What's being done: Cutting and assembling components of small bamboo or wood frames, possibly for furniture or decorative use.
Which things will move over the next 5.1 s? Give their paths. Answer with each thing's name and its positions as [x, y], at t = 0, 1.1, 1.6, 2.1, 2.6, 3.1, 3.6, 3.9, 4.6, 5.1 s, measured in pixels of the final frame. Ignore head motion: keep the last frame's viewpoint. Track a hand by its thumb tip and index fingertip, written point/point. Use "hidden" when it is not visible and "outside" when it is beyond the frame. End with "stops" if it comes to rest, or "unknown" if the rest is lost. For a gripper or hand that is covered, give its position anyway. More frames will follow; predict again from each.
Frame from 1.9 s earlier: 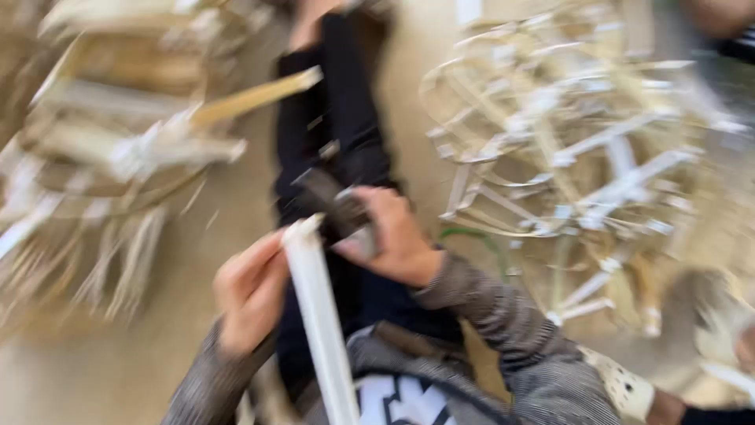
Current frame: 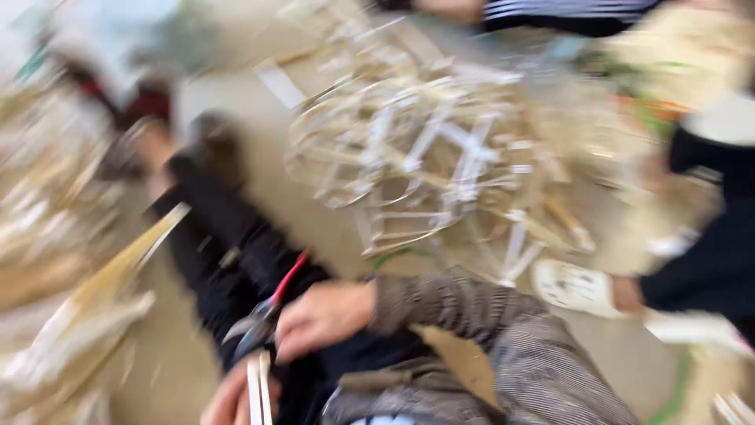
red-handled pruning shears: [265, 316] [325, 291] [303, 325] [299, 334] [305, 319] [273, 301] [282, 301] stops
U-shaped bamboo frame with white crossbars: [260, 390] outside outside outside outside outside outside [293, 399] [246, 305] [181, 316]
left hand: [246, 389]/[244, 361] [235, 364]/[234, 340] [236, 366]/[236, 346] [245, 368]/[247, 345] [249, 365]/[254, 345] [246, 376]/[254, 355] [280, 382]/[285, 364] [228, 344]/[231, 321] outside/[227, 392] [174, 414]/[184, 395]
right hand: [284, 343]/[280, 327] [297, 318]/[284, 300] [294, 339]/[277, 323] [298, 349]/[257, 318] [299, 327]/[281, 313] [285, 334]/[264, 308] [293, 369]/[287, 363] [264, 310]/[257, 309] [286, 287]/[274, 276] [320, 232]/[307, 216]

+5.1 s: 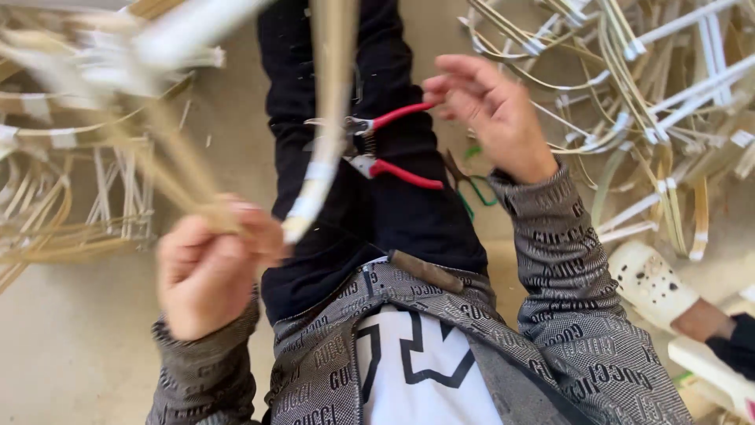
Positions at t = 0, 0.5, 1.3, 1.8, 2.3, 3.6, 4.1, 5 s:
green-handled scissors: [464, 183] [451, 192] [404, 217] [400, 229] [415, 223] [480, 202] [476, 205] [467, 212]
U-shaped bamboo frame with white crossbars: [271, 130] [233, 130] [368, 268] [381, 294] [384, 306] [330, 156] [385, 109] [318, 235]
left hand: [239, 243]/[254, 227] outside/[86, 213] [264, 140]/[316, 168] [328, 171]/[367, 172] [341, 199]/[373, 182] [167, 143]/[240, 155] [279, 220]/[319, 225] [300, 181]/[303, 142]
right hand: [452, 100]/[442, 71] [458, 207]/[468, 190] [422, 237]/[404, 191] [423, 250]/[395, 208] [438, 244]/[413, 201] [482, 209]/[494, 184] [413, 122]/[406, 111] [329, 198]/[331, 189]

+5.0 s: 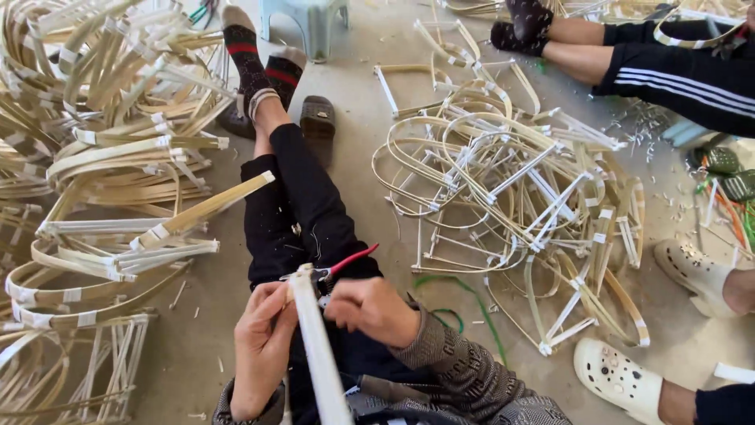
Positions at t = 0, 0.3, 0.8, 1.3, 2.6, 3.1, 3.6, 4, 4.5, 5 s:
red-handled pruning shears: [327, 275] [327, 275] [327, 275] [327, 275] [327, 275] [327, 275] [327, 275] [327, 275] [336, 270] [435, 244]
U-shaped bamboo frame with white crossbars: [316, 348] [356, 354] [324, 344] [343, 351] [478, 207] hidden hidden hidden hidden hidden
U-shaped bamboo frame with white crossbars: [165, 230] [165, 230] [165, 230] [165, 230] [165, 230] [179, 213] [271, 224] [253, 268] [266, 404] [315, 414]
left hand: [301, 305]/[302, 276] [325, 321]/[333, 282] [304, 310]/[311, 290] [326, 323]/[333, 297] [235, 276]/[202, 248] [217, 200]/[211, 174] [219, 322]/[202, 286] [165, 265]/[133, 241] [270, 326]/[278, 297] [302, 324]/[309, 304]
right hand: [324, 316]/[324, 311] [332, 310]/[327, 299] [338, 336]/[340, 346] [335, 320]/[326, 310] [498, 239]/[489, 235] [361, 301]/[350, 273] [337, 221]/[325, 206] [323, 303]/[315, 273] [356, 290]/[341, 250] [372, 269]/[374, 236]

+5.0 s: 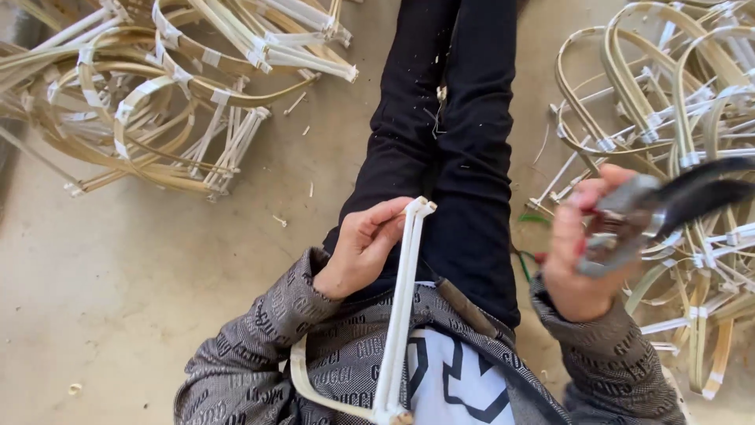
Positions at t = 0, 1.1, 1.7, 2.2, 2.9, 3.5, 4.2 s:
red-handled pruning shears: [631, 222] [453, 234] [519, 191] [474, 214] [511, 226] [446, 255] [476, 198]
U-shaped bamboo frame with white crossbars: [395, 316] [401, 327] [417, 233] [390, 316] [405, 323] [400, 345] [354, 259]
left hand: [409, 222]/[423, 205] [411, 237]/[426, 215] [359, 262]/[377, 195] [422, 226]/[438, 210] [405, 232]/[418, 215] [406, 245]/[423, 225] [355, 184]/[367, 160]
right hand: [527, 209]/[562, 174] [452, 244]/[455, 209] [467, 214]/[473, 181] [439, 246]/[445, 201] [473, 244]/[491, 196] [446, 272]/[450, 215] [455, 221]/[479, 184]

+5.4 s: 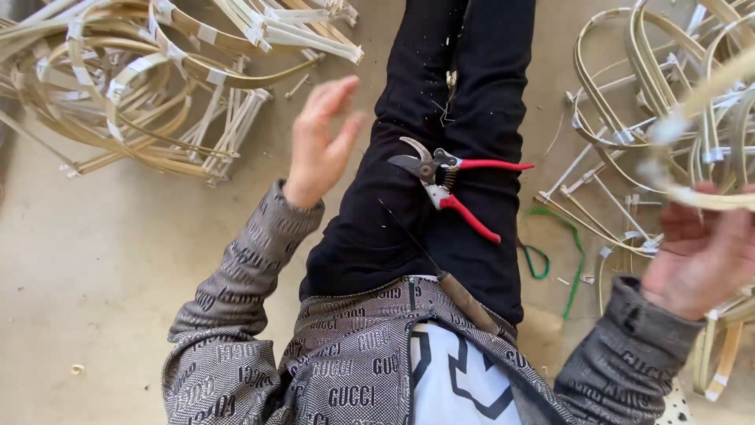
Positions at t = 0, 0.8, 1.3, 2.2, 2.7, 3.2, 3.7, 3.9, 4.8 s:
red-handled pruning shears: [448, 179] [448, 179] [448, 179] [448, 179] [457, 170] [487, 193] [474, 216] [461, 222] [532, 185]
U-shaped bamboo frame with white crossbars: [260, 35] [402, 70] [552, 119] [369, 195] [380, 290] [403, 304] [394, 299] [401, 309] [391, 175]
left hand: [364, 122]/[360, 81] [346, 92]/[375, 52] [390, 177]/[355, 68] [368, 106]/[381, 81] [387, 187]/[404, 167] [408, 198]/[422, 182] [408, 202]/[424, 181] [411, 212]/[426, 187] [321, 138]/[325, 92]
right hand: [717, 206]/[721, 193] [492, 165]/[536, 95] [561, 122]/[543, 111] [384, 314]/[390, 272] [464, 202]/[477, 156] [495, 194]/[523, 157] [475, 229]/[486, 173] [465, 244]/[466, 185] [480, 210]/[487, 178]

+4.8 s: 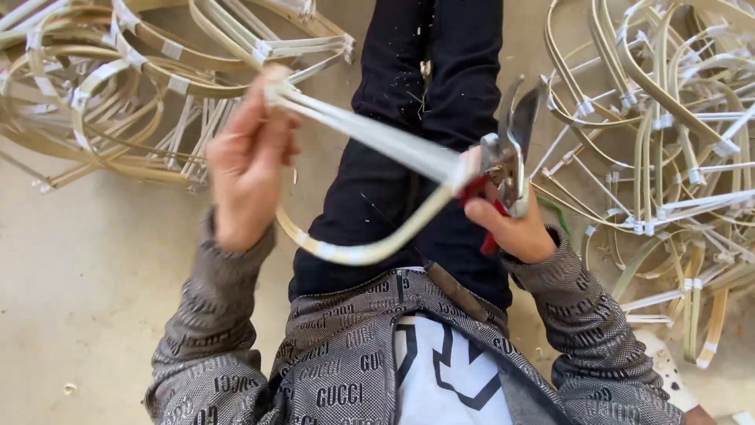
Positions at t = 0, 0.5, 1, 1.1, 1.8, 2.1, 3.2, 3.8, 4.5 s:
red-handled pruning shears: [507, 165] [453, 158] [599, 198] [607, 207] [440, 227] [424, 216] [453, 168] [428, 175] [428, 175]
U-shaped bamboo frame with white crossbars: [366, 165] [410, 290] [386, 308] [393, 311] [371, 319] [394, 339] [286, 220] [438, 153] hidden
left hand: [291, 133]/[291, 85] [386, 210]/[401, 175] [396, 201]/[410, 176] [400, 207]/[414, 182] [393, 230]/[411, 211] [399, 237]/[420, 219] [312, 147]/[332, 127] [358, 190]/[364, 129] [300, 104]/[306, 60]
right hand: [460, 194]/[465, 162] [403, 195]/[411, 169] [511, 193]/[557, 152] [508, 197]/[530, 175] [439, 244]/[436, 189] [430, 231]/[430, 203] [437, 193]/[456, 148] [475, 194]/[467, 176] [722, 196]/[702, 174]

